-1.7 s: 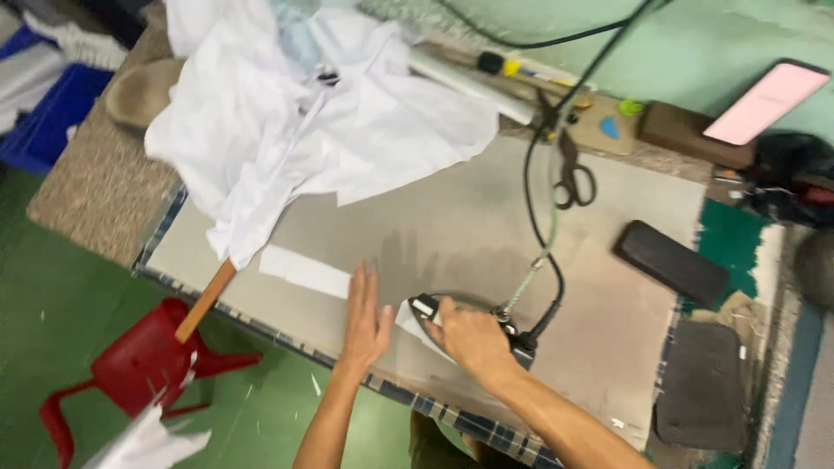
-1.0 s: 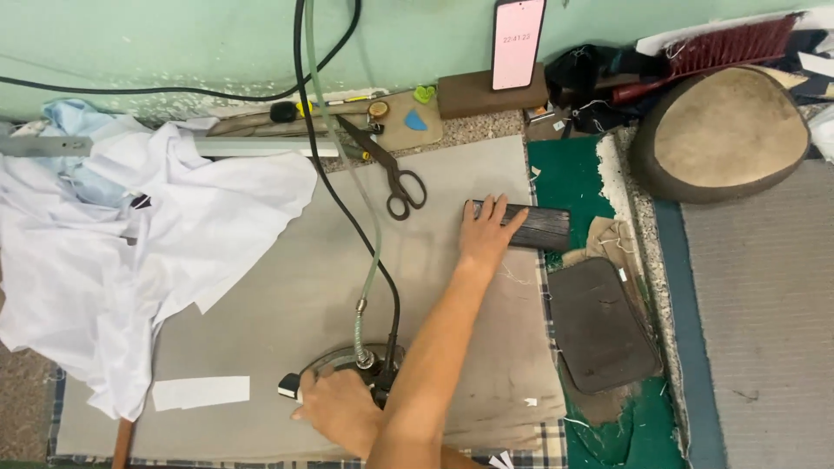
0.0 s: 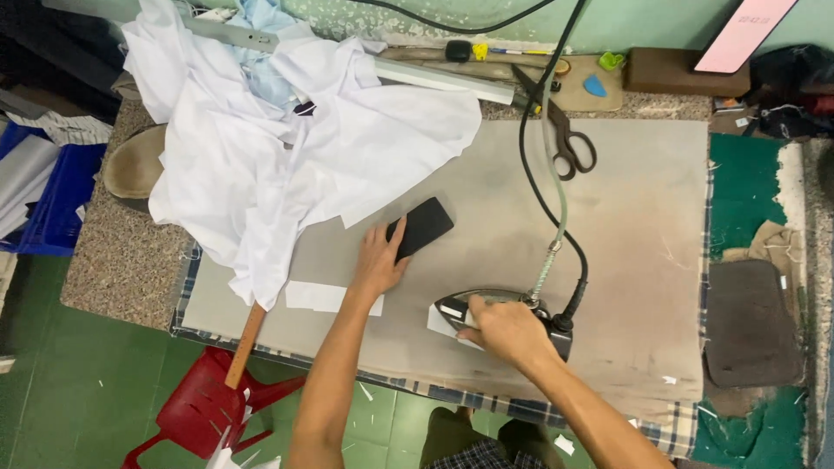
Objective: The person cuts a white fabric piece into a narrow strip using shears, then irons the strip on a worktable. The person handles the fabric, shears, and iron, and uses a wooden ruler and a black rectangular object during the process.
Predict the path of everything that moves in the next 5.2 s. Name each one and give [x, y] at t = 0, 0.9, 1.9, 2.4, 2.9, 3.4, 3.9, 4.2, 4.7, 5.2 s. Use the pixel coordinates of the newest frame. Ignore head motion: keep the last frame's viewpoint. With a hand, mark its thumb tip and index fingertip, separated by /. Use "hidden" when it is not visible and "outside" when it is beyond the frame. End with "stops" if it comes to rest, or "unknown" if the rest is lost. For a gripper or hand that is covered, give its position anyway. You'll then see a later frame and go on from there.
steam iron: [503, 320] [494, 330] [495, 344] [458, 320] [451, 313] [445, 305] [529, 272] [601, 331] [626, 353] [628, 347]
black rectangular block: [409, 234] [345, 340] [572, 390] [548, 364] [542, 367] [537, 368] [449, 305] [447, 263] [457, 248] [468, 228]
left hand: [406, 257]/[404, 217] [355, 340]/[334, 327] [629, 421]/[632, 383] [569, 375]/[587, 368] [546, 374]/[548, 380] [544, 378]/[553, 377] [453, 330]/[474, 294] [454, 285]/[466, 251] [468, 268]/[477, 234] [477, 250]/[484, 216]
right hand: [466, 337]/[482, 320] [456, 337]/[473, 317] [451, 337]/[479, 320] [417, 319]/[443, 303] [410, 310]/[434, 299] [402, 303]/[426, 289] [485, 256]/[508, 248] [581, 285]/[607, 295] [624, 370]/[645, 339] [641, 336]/[640, 323]

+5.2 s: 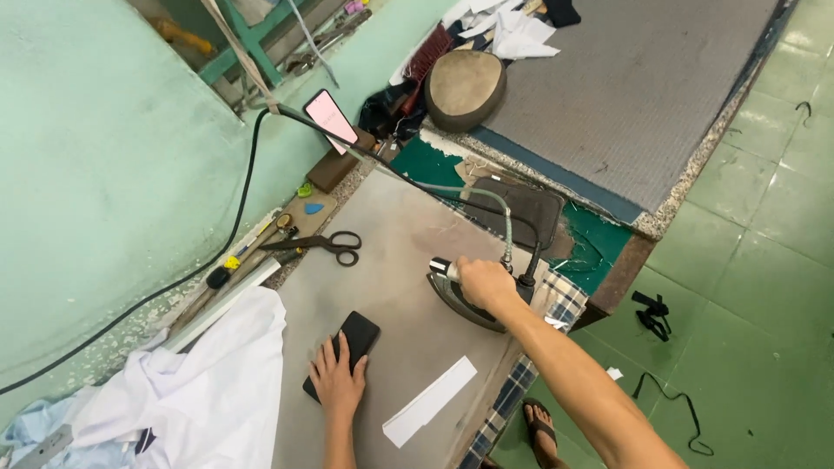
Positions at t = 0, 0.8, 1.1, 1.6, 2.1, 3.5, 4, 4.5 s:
black rectangular block: [341, 357] [341, 341] [341, 342] [341, 339] [341, 341] [341, 338] [339, 348] [339, 348]
left hand: [365, 360]/[343, 338] [364, 337]/[340, 319] [364, 337]/[340, 319] [363, 337]/[341, 319] [364, 338]/[341, 319] [363, 335]/[340, 318] [366, 439]/[327, 449] [360, 378]/[325, 374]
right hand: [473, 282]/[467, 278] [464, 275]/[463, 275] [464, 275]/[463, 275] [466, 279]/[465, 275] [465, 277]/[465, 274] [466, 278]/[467, 274] [482, 309]/[467, 273] [499, 310]/[479, 283]

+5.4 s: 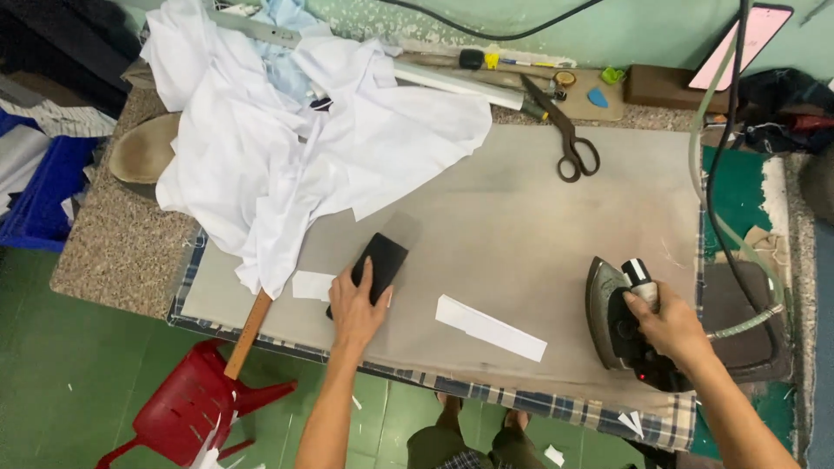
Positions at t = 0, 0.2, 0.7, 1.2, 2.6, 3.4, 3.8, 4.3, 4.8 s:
steam iron: [636, 326] [597, 325] [497, 323] [490, 323] [461, 313] [452, 284] [552, 257] [583, 357] [686, 395]
black rectangular block: [366, 278] [340, 299] [336, 298] [337, 300] [562, 353] [539, 349] [450, 304] [440, 301] [525, 324]
left hand: [390, 286]/[369, 257] [361, 305]/[341, 280] [359, 305]/[341, 280] [360, 307]/[340, 283] [576, 359]/[583, 344] [538, 363]/[568, 345] [432, 322]/[472, 290] [435, 326]/[458, 287] [507, 336]/[544, 312]
right hand: [628, 295]/[639, 297] [574, 310]/[591, 289] [466, 320]/[481, 297] [455, 317]/[477, 307] [424, 322]/[443, 308] [416, 303]/[434, 283] [510, 248]/[532, 237] [541, 359]/[561, 349] [653, 379]/[668, 373]

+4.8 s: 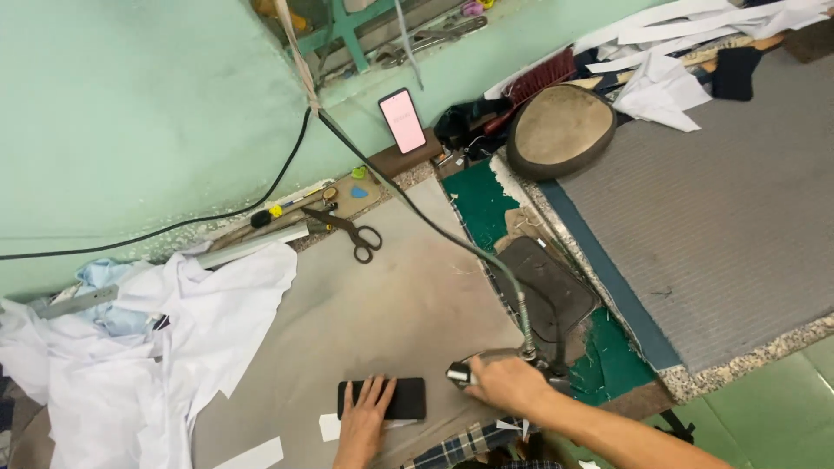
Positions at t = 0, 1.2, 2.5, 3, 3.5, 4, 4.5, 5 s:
steam iron: [508, 378] [554, 295] [554, 295] [552, 296] [560, 296] [424, 398] [344, 414] [392, 406]
black rectangular block: [382, 399] [414, 325] stops
white fabric strip: [365, 419] [365, 419] [242, 448] [356, 416] [373, 418] stops
left hand: [378, 417]/[393, 378] [240, 436]/[248, 432] [232, 448]/[229, 455] [386, 422]/[382, 423] outside [353, 440]/[334, 412] [303, 432]/[284, 408] [343, 357]/[336, 338]
right hand: [467, 386]/[482, 372] [482, 413]/[489, 392] [547, 350]/[540, 328] [543, 284]/[559, 263] [550, 277]/[561, 273] [408, 412]/[406, 382] [321, 438]/[325, 411] [364, 426]/[370, 408]

